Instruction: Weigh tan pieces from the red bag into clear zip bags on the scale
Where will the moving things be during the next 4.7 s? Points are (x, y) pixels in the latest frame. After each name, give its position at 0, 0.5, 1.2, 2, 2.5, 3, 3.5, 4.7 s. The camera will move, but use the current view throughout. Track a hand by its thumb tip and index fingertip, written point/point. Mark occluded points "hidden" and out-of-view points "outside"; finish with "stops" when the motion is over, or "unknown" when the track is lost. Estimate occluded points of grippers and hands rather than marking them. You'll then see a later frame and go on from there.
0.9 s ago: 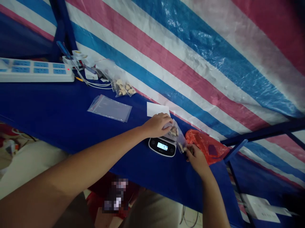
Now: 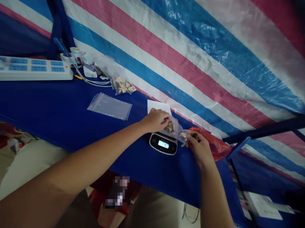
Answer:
clear zip bag with tan pieces: (173, 129) (169, 126) (169, 126) (181, 120) (174, 127) (172, 129) stops
tan piece: (183, 135) (179, 143) (185, 138) hidden hidden hidden (192, 149) (194, 152)
left hand: (167, 120)/(169, 122) (163, 113)/(163, 114) (161, 110)/(160, 111) (153, 100)/(153, 103) (153, 101)/(154, 103) (155, 104)/(155, 106) (156, 105)/(156, 107) (157, 106)/(156, 108)
right hand: (186, 134)/(186, 133) (188, 135)/(189, 137) (185, 137)/(187, 144) (192, 114)/(196, 120) (195, 124)/(198, 131) (193, 146)/(192, 159) (194, 147)/(194, 158) (191, 153)/(190, 150)

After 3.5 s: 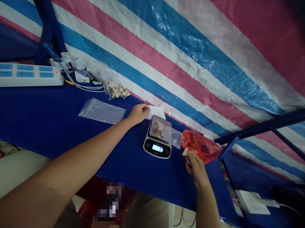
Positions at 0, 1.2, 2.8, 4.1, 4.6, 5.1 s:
right hand: (187, 150)/(187, 160) (185, 156)/(184, 153) unknown

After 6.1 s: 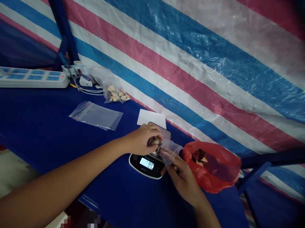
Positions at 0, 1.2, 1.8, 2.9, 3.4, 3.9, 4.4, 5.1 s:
clear zip bag with tan pieces: (164, 149) (161, 144) (160, 144) (155, 142) (155, 142) (156, 142) (156, 144) (182, 145)
left hand: (156, 146)/(162, 142) (151, 132)/(156, 129) (153, 133)/(156, 131) (149, 120)/(149, 120) (148, 118)/(148, 119) (150, 127)/(151, 124) (147, 136)/(155, 129) (178, 133)/(188, 134)
right hand: (167, 165)/(160, 152) (187, 158)/(183, 155) (186, 158)/(187, 149) (182, 149)/(179, 151) (182, 150)/(180, 152) (164, 157)/(169, 147) (168, 159)/(166, 157) (172, 171)/(169, 163)

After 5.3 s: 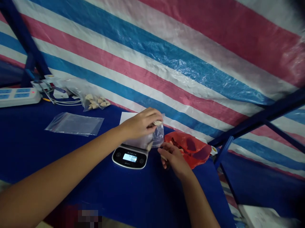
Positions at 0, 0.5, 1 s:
clear zip bag with tan pieces: (156, 132) (142, 136) (138, 133)
tan piece: (150, 146) (160, 149) (154, 143)
left hand: (155, 125)/(163, 123) (135, 125)/(133, 121) (147, 146)/(147, 145)
right hand: (157, 150)/(157, 149) (163, 143)/(162, 147) (157, 144)/(157, 144)

